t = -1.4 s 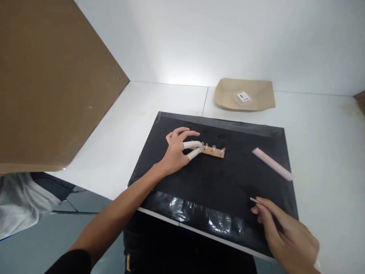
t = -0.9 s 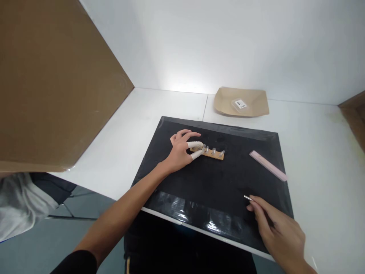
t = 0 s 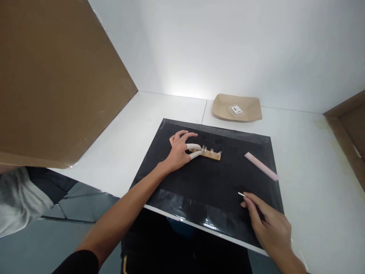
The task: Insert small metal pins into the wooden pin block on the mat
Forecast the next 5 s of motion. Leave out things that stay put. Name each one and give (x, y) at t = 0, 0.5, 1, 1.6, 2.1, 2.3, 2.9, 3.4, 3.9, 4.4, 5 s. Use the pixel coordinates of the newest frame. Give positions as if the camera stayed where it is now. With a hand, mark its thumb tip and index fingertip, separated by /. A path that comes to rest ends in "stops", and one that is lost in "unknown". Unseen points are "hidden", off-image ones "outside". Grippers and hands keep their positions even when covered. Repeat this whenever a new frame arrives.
small metal pin with clear tip: (202, 148) (202, 149) (201, 150) (189, 170) (188, 164) (199, 149) stops
left hand: (200, 151)/(199, 150) (200, 150)/(200, 150) (199, 150)/(200, 150) (187, 172)/(187, 172) (188, 165)/(188, 166) (197, 153)/(198, 152) (198, 149)/(198, 149) (198, 151)/(200, 142) (201, 152)/(202, 144) (197, 154)/(201, 137) (193, 149)/(193, 145)

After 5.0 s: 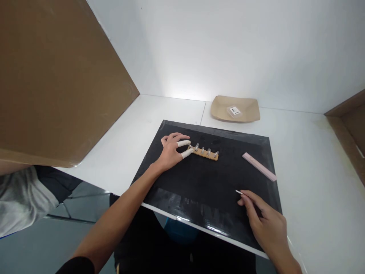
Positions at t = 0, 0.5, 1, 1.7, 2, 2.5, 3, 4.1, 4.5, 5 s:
left hand: (192, 150)/(191, 146) (193, 151)/(192, 147) (192, 150)/(194, 146) (192, 154)/(195, 141) (192, 151)/(192, 145) (192, 156)/(196, 140) (196, 154)/(199, 145) (195, 155)/(198, 144) (190, 153)/(193, 145) (191, 153)/(190, 146)

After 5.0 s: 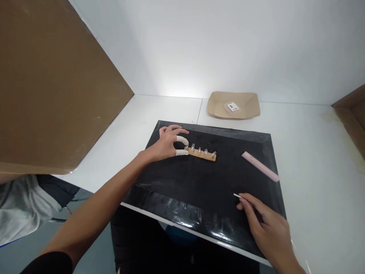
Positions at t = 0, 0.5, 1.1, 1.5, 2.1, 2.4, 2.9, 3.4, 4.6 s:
left hand: (188, 154)/(187, 147) (190, 153)/(190, 146) (186, 160)/(189, 145) (188, 166)/(184, 127) (187, 173)/(181, 134) (183, 173)/(179, 145) (181, 178)/(175, 156) (178, 176)/(177, 159) (190, 163)/(192, 146)
right hand: (245, 200)/(239, 195) (244, 200)/(240, 195) (244, 201)/(239, 195) (244, 200)/(239, 194) (243, 198)/(240, 192) (243, 197)/(241, 192) (235, 195)/(234, 193) (232, 177)/(233, 184) (200, 181)/(199, 181)

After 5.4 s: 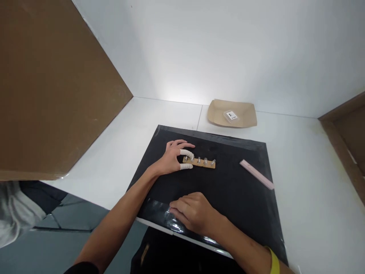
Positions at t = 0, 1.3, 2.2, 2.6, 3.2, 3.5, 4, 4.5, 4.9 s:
left hand: (193, 167)/(192, 161) (192, 167)/(194, 154) (189, 164)/(189, 160) (190, 170)/(192, 144) (192, 166)/(193, 158) (192, 166)/(190, 160) (192, 164)/(190, 161) (192, 164)/(192, 159) (192, 164)/(193, 157)

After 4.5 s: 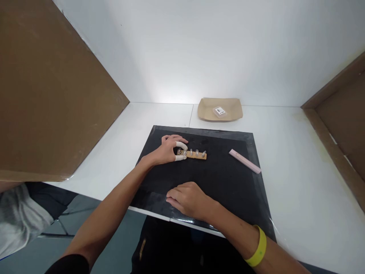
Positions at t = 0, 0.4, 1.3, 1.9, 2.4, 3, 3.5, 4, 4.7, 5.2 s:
small metal pin with clear tip: (191, 151) (191, 151) (191, 151) (191, 151) (191, 151) (191, 151) (192, 152) (192, 155) (172, 166) (172, 169)
left hand: (185, 158)/(186, 153) (185, 157)/(186, 151) (186, 159)/(186, 151) (179, 158)/(181, 152) (181, 159)/(182, 141) (191, 161)/(189, 152) (187, 156)/(187, 157) (187, 157)/(191, 158) (172, 169)/(169, 170) (174, 171)/(173, 169)
right hand: (166, 200)/(170, 199) (166, 200)/(170, 200) (166, 200)/(170, 200) (166, 200)/(170, 200) (166, 201)/(170, 200) (166, 201)/(170, 201) (166, 201)/(170, 201) (166, 201)/(171, 201) (165, 209)/(167, 209) (168, 204)/(167, 204)

